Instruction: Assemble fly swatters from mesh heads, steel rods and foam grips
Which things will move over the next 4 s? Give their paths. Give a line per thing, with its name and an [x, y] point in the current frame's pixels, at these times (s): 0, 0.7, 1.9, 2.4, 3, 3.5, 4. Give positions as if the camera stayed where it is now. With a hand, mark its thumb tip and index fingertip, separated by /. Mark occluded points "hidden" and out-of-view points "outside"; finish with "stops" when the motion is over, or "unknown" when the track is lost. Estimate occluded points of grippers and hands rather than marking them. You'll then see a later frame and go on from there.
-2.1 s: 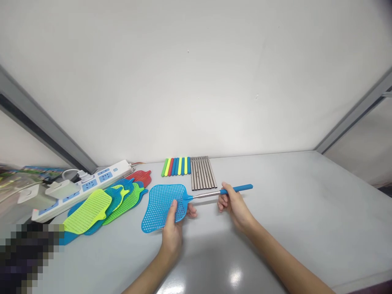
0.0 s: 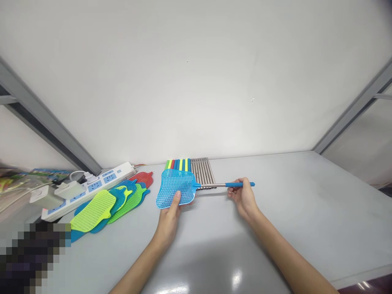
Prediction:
blue fly swatter: [198, 186] [203, 188] [194, 184] [196, 190] [203, 183] [208, 194] [205, 194]
left hand: [181, 193]/[183, 183] [187, 196]/[191, 187] [177, 191]/[186, 186] [177, 192]/[185, 190] [177, 191]/[181, 193] [180, 192]/[182, 186] [178, 192]/[179, 190]
right hand: [239, 179]/[238, 184] [241, 182]/[242, 187] [236, 175]/[235, 184] [224, 183]/[223, 185] [230, 179]/[228, 178] [234, 182]/[234, 182] [228, 181]/[225, 184]

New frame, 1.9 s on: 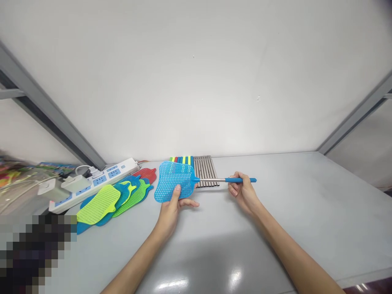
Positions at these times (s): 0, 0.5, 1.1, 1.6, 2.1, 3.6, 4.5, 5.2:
blue fly swatter: [198, 180] [199, 187] [207, 181] [212, 192] [209, 192] [209, 192] [214, 189] [217, 188]
left hand: [181, 187]/[189, 182] [181, 188]/[189, 187] [181, 188]/[185, 189] [183, 188]/[186, 182] [182, 188]/[183, 187] [183, 188]/[183, 187] [186, 189]/[185, 187] [192, 192]/[193, 190]
right hand: [240, 172]/[239, 182] [228, 180]/[226, 183] [234, 177]/[231, 176] [238, 179]/[237, 180] [231, 179]/[228, 182] [221, 185]/[221, 188] [223, 182]/[222, 191] [224, 181]/[226, 191]

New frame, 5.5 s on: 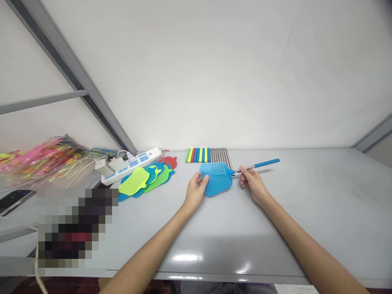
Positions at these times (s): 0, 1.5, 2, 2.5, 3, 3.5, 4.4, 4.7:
blue fly swatter: [233, 172] [270, 169] [268, 164] stops
neon yellow mesh swatter head: [135, 181] [135, 181] [135, 180] [139, 177] [140, 179] [140, 180] [146, 172] [158, 155]
left hand: [210, 177]/[209, 179] [169, 168]/[156, 168] [170, 167]/[159, 170] [171, 167]/[166, 171] [166, 174]/[163, 164] [164, 171]/[162, 163] [156, 174]/[152, 162] [161, 169]/[163, 150]
right hand: [241, 167]/[239, 174] [277, 165]/[277, 167] [274, 164]/[277, 164] [276, 164]/[277, 163] [261, 162]/[259, 158] [241, 168]/[238, 163] [244, 166]/[242, 163] [247, 167]/[245, 164]

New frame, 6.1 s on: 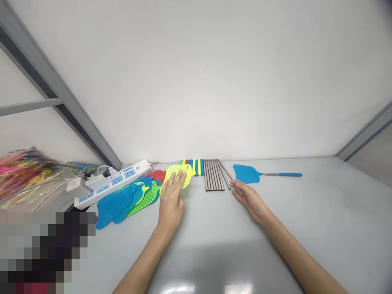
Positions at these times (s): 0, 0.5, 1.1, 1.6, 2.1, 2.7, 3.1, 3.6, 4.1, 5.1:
neon yellow mesh swatter head: [178, 177] [176, 178] [182, 180] [185, 187] [189, 191] [191, 194] [192, 197] [189, 195] [190, 194] [197, 194]
steel rod: [228, 172] [226, 179] [234, 199] [240, 205] [241, 200] [242, 204] [246, 190] [253, 186] [257, 179] [244, 186]
left hand: [174, 199]/[187, 174] [173, 198]/[186, 173] [176, 201]/[191, 177] [180, 208]/[195, 182] [189, 203]/[196, 183] [192, 205]/[200, 187] [191, 212]/[203, 194] [188, 208]/[201, 189] [192, 203]/[201, 184] [196, 207]/[207, 186]
right hand: [238, 184]/[234, 182] [236, 185]/[229, 186] [237, 186]/[233, 199] [239, 205]/[231, 190] [241, 195]/[237, 183] [239, 198]/[236, 183] [249, 191]/[246, 180] [252, 181]/[249, 173] [250, 183]/[246, 168] [241, 181]/[231, 182]

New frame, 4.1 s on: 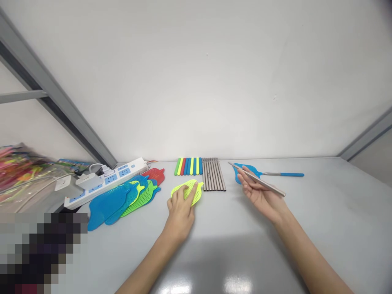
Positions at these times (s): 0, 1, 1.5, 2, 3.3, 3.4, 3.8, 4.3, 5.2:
neon yellow mesh swatter head: [186, 194] [194, 194] [195, 195] [200, 197] [199, 200] [202, 199] [208, 208] [214, 233] [209, 227]
steel rod: [257, 179] [244, 186] [248, 190] [254, 189] [248, 191] [250, 190] [259, 190] [258, 201] [254, 199]
left hand: [189, 204]/[199, 184] [193, 208]/[204, 186] [186, 215]/[209, 188] [188, 219]/[216, 194] [198, 215]/[219, 198] [207, 212]/[218, 193] [196, 194]/[191, 186] [216, 213]/[221, 215] [209, 208]/[213, 203]
right hand: [251, 184]/[246, 168] [241, 181]/[230, 182] [244, 180]/[232, 187] [249, 177]/[239, 189] [243, 181]/[236, 192] [245, 180]/[237, 190] [248, 177]/[247, 191] [249, 189]/[252, 205] [244, 189]/[245, 202]

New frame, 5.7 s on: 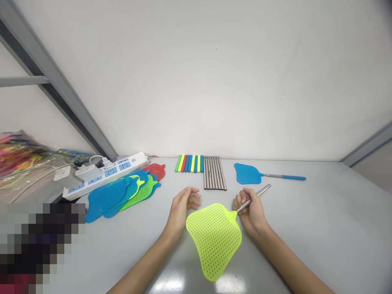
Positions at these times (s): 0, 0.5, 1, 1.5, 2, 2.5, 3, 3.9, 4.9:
neon yellow mesh swatter head: [214, 238] [218, 246] [214, 241] [214, 242] [214, 242] [216, 243] [260, 268] [338, 266] [339, 254]
steel rod: [253, 198] [252, 198] [251, 198] [250, 197] [251, 197] [252, 197] [243, 197] [255, 201] [250, 200]
neon yellow foam grip: [199, 163] [199, 163] [200, 164] [201, 182] [202, 183] [196, 189] [195, 188] [199, 184] [200, 184]
left hand: [192, 189]/[199, 192] [201, 184]/[199, 171] [203, 182]/[201, 171] [199, 198]/[201, 190] [200, 200]/[205, 187] [200, 197]/[199, 193] [197, 196]/[202, 191] [198, 196]/[203, 192] [196, 195]/[196, 181]
right hand: [243, 189]/[247, 203] [242, 189]/[246, 203] [242, 189]/[245, 202] [242, 189]/[245, 201] [242, 188]/[245, 200] [246, 184]/[246, 201] [246, 182]/[236, 181] [248, 192]/[234, 180] [235, 194]/[225, 184]

